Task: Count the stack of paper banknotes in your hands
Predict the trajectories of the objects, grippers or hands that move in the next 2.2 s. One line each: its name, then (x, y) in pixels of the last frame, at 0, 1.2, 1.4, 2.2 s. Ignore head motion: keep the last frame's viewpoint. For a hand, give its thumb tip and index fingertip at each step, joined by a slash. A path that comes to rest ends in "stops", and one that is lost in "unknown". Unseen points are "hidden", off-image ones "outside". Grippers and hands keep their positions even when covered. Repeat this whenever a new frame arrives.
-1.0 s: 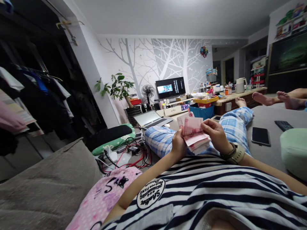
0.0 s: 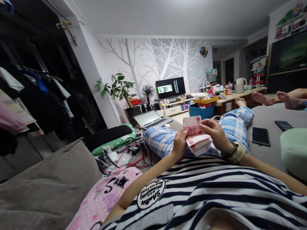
left hand: (190, 128)/(192, 131) (191, 126)/(192, 130) (193, 127)/(194, 131) (183, 119)/(194, 123)

